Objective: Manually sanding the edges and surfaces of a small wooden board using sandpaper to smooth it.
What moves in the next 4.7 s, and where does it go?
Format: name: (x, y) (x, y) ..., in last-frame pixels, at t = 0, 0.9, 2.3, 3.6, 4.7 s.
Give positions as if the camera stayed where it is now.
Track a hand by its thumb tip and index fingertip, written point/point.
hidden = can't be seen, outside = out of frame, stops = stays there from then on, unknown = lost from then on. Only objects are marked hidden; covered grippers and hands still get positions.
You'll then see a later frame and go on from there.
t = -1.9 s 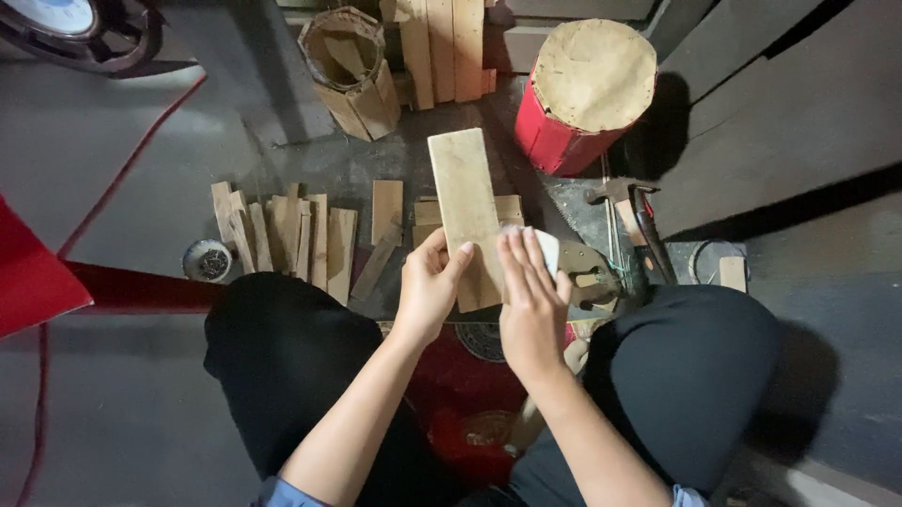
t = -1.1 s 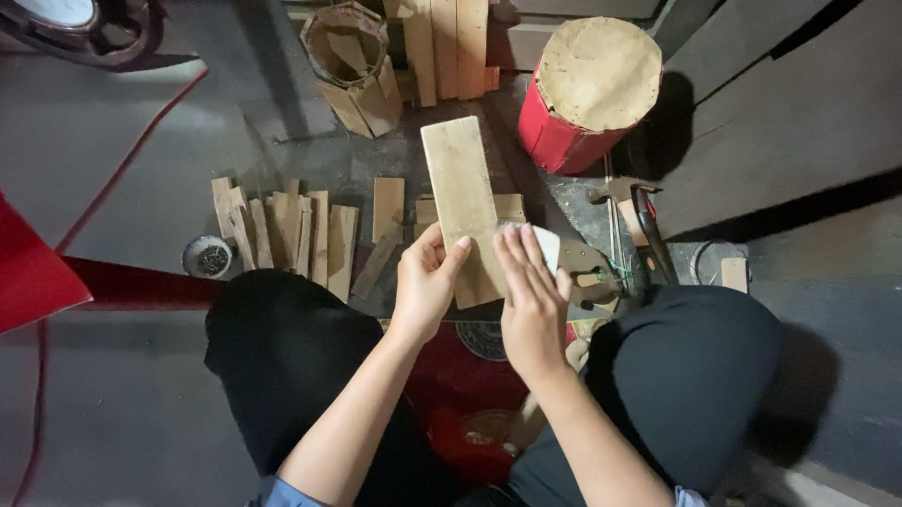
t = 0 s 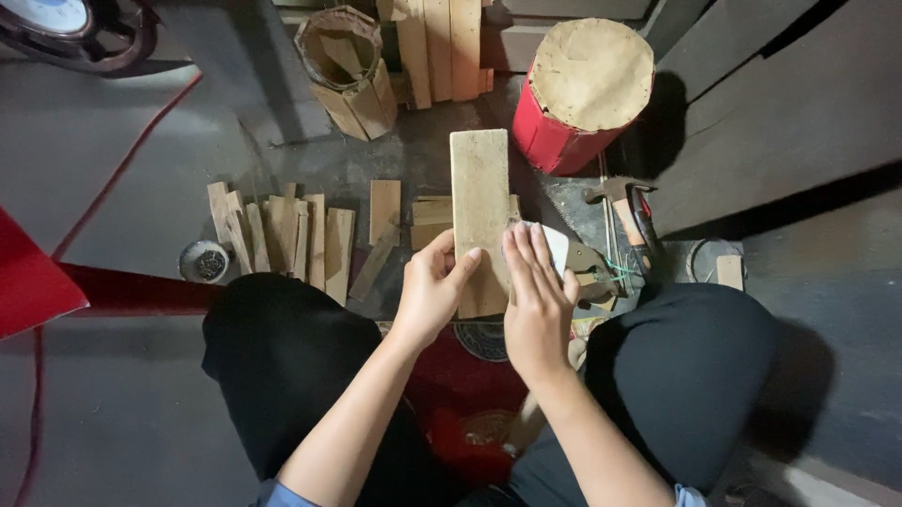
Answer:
light rectangular wooden board: (481, 223) (492, 229) (475, 235) (480, 256) (487, 269)
maroon sandpaper with white back: (547, 249) (569, 242) (529, 259) (551, 248) (537, 256)
left hand: (480, 249)/(481, 228) (488, 257)/(489, 239) (476, 246)/(468, 220) (477, 250)/(472, 242) (489, 261)/(484, 247)
right hand: (517, 278)/(505, 237) (537, 263)/(526, 228) (502, 287)/(483, 251) (520, 279)/(505, 240) (510, 284)/(492, 249)

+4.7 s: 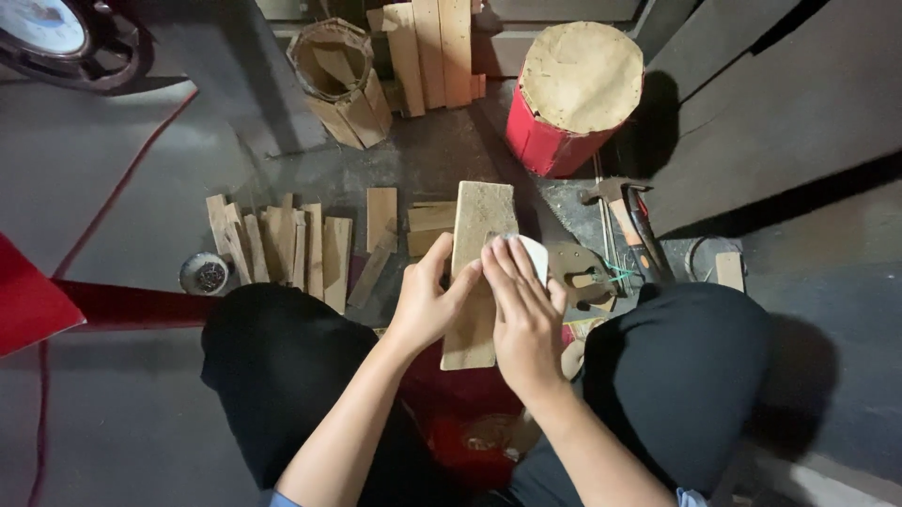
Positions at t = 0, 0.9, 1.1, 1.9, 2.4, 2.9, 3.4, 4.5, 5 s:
light rectangular wooden board: (478, 273) (498, 287) (496, 282) (494, 286) (502, 296) (495, 291) (489, 291) (493, 289) (504, 290)
maroon sandpaper with white back: (527, 259) (589, 240) (559, 243) (562, 243) (569, 241) (576, 232) (557, 243) (570, 241) (574, 244)
left hand: (480, 266)/(475, 252) (492, 287)/(487, 279) (491, 273)/(490, 263) (496, 274)/(478, 282) (508, 288)/(489, 293) (500, 281)/(484, 286) (494, 278)/(480, 284) (493, 277)/(478, 282) (505, 286)/(487, 292)
right hand: (502, 288)/(482, 254) (584, 240)/(579, 209) (560, 249)/(556, 213) (522, 270)/(515, 227) (562, 238)/(559, 198) (535, 248)/(541, 202) (513, 265)/(516, 219) (578, 239)/(567, 200) (597, 240)/(578, 217)

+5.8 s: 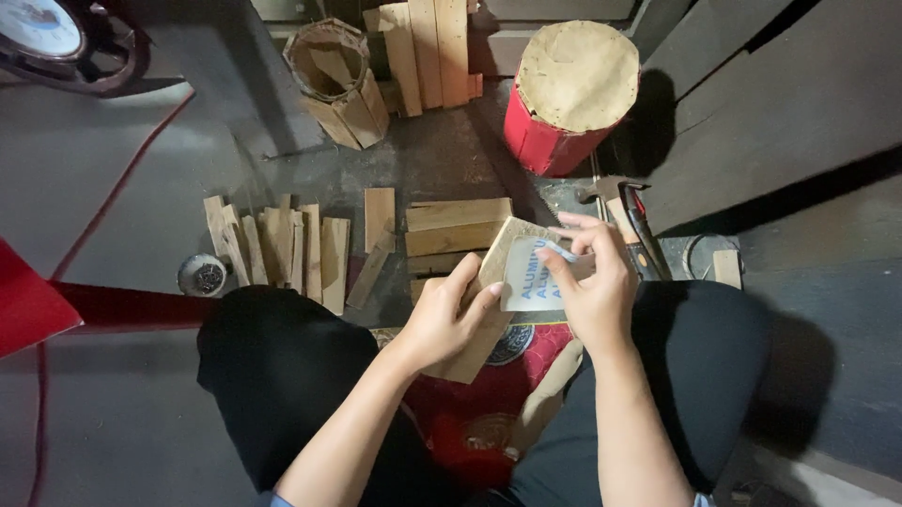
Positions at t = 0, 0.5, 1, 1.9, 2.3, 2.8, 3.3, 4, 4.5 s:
light rectangular wooden board: (495, 296) (510, 301) (503, 308) (502, 288) (525, 291) (505, 291) (497, 289) (443, 247) (475, 262)
maroon sandpaper with white back: (544, 272) (548, 264) (549, 260) (600, 229) (594, 254) (552, 267) (549, 248) (573, 241) (588, 238)
left hand: (501, 288)/(481, 293) (515, 296)/(503, 300) (510, 290)/(494, 298) (490, 279)/(484, 283) (519, 303)/(506, 303) (496, 279)/(493, 282) (488, 267)/(468, 262) (428, 230)/(468, 214) (444, 239)/(507, 247)
right hand: (534, 249)/(574, 263) (569, 230)/(587, 260) (554, 229)/(573, 247) (615, 223)/(582, 210) (606, 241)/(585, 231) (569, 230)/(553, 222) (595, 237)/(538, 208) (575, 221)/(571, 234) (594, 227)/(570, 215)

